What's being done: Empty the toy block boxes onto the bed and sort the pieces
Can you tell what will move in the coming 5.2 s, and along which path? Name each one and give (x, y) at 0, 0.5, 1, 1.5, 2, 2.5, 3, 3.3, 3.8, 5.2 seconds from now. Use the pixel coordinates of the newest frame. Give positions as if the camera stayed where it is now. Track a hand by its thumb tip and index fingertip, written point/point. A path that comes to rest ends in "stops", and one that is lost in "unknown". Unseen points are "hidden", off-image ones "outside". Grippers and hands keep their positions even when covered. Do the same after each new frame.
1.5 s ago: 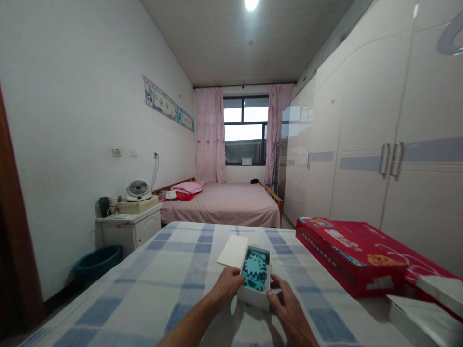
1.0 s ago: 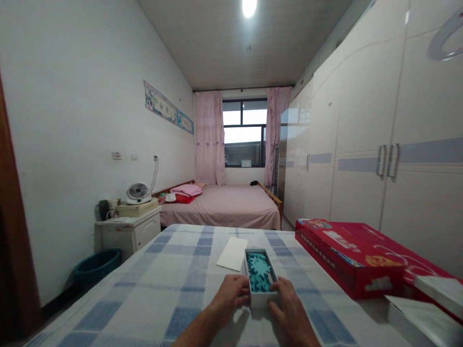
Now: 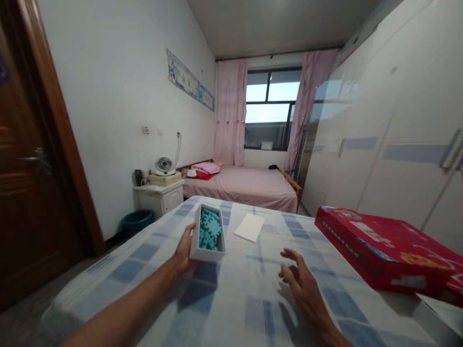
small white box with grey interior: (209, 233) (163, 235) (170, 238) (164, 223) (215, 240) (269, 268) (275, 235) stops
bunch of teal blocks: (210, 228) (173, 246) (185, 247) (178, 249) stops
white card with printed side: (446, 315) (446, 315) (446, 315) (446, 315) (446, 315) (446, 315) (446, 315) (446, 315) (446, 315) outside
left hand: (201, 225)/(214, 229) (171, 221)/(172, 233) (184, 224)/(176, 220) (168, 216)/(165, 216) (209, 226)/(217, 232) (266, 262)/(260, 246) (271, 230)/(263, 221) (271, 275)/(273, 264) (267, 280)/(272, 275) (268, 280)/(274, 274)
right hand: (283, 264)/(283, 253) (281, 268)/(281, 254) (280, 270)/(279, 256) (279, 272)/(277, 258) (281, 273)/(276, 259) (292, 261)/(289, 255) (296, 262)/(293, 252) (299, 258)/(295, 246) outside outside

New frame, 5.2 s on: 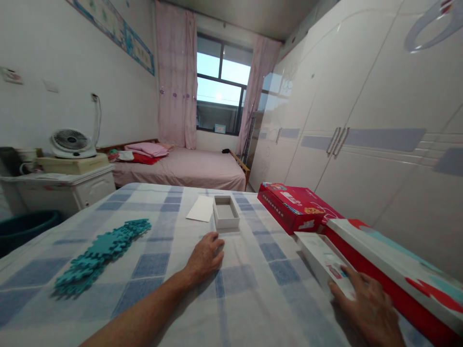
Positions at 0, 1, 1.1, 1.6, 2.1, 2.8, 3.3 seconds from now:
white card with printed side: (327, 260) (203, 207) (195, 210) stops
white phone box tray: (320, 270) (320, 270) (320, 270) (284, 258) (260, 256) (70, 239) (12, 253)
bunch of orange blocks: hidden (286, 258) (286, 258) (282, 255) (264, 250) (101, 236) (52, 253)
right hand: (334, 279)/(341, 267) (212, 210)/(211, 217) (210, 210)/(211, 211) (277, 282)/(279, 271) (261, 283)/(263, 279) (208, 255)/(206, 244) (213, 253)/(209, 246)

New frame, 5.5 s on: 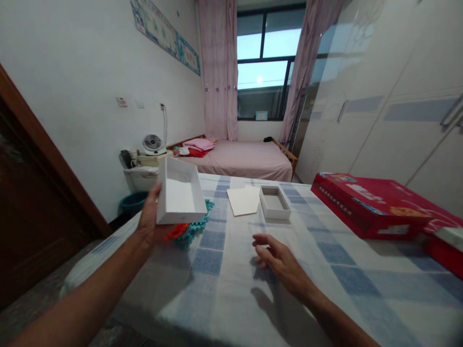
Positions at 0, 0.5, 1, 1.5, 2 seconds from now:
small white box with grey interior: (274, 202) (274, 202) (274, 202) (274, 202) (252, 190)
white phone box tray: (181, 192) (276, 220) (311, 213) (276, 195) (271, 190)
left hand: (163, 184)/(179, 182) (255, 208)/(273, 216) (255, 214)/(262, 224) (251, 212)/(260, 221) (243, 210)/(252, 217)
right hand: (258, 245)/(253, 240) (286, 241)/(285, 248) (324, 219)/(329, 226) (288, 197)/(289, 208) (253, 203)/(250, 198)

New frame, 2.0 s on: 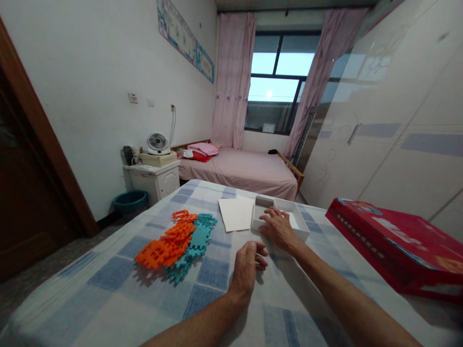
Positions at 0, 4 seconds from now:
right hand: (264, 227)/(260, 219) (382, 282)/(380, 264)

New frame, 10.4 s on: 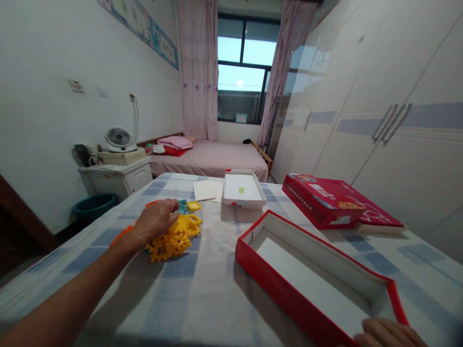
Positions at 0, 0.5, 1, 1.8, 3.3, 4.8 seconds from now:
white box lid with red and teal print: (242, 190) (242, 189) (227, 163) (199, 173) (273, 187) (272, 185)
long red box with white interior: hidden hidden hidden (280, 203) (265, 198) (265, 198)
left hand: (179, 211)/(179, 212) (238, 206)/(241, 200) (217, 182)/(217, 181) (188, 190)/(189, 189) (276, 221)/(281, 216) (242, 212)/(243, 203)

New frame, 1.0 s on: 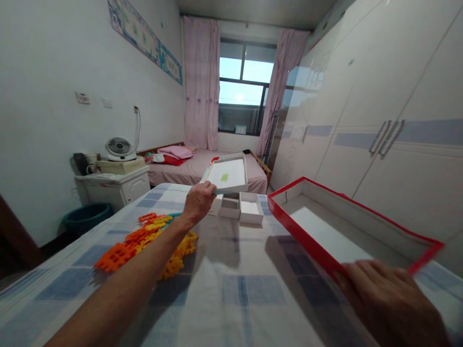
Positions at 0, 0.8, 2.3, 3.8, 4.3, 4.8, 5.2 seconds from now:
small white box with grey interior: (229, 205) (229, 205) (229, 205) (229, 205) (206, 200) stops
white phone box tray: (250, 208) (250, 208) (250, 208) (250, 208) (230, 203) (226, 201) (226, 201)
white box lid with red and teal print: (226, 175) (196, 186) (273, 201) (272, 199) (265, 198) (253, 193) (253, 193)
long red box with white interior: hidden (280, 220) (265, 213) (265, 213) (258, 211) stops
left hand: (215, 195)/(215, 195) (184, 204)/(186, 203) (276, 240)/(282, 234) (241, 228)/(242, 218) (223, 209)/(225, 212) (219, 207)/(221, 210) (237, 223)/(238, 220)

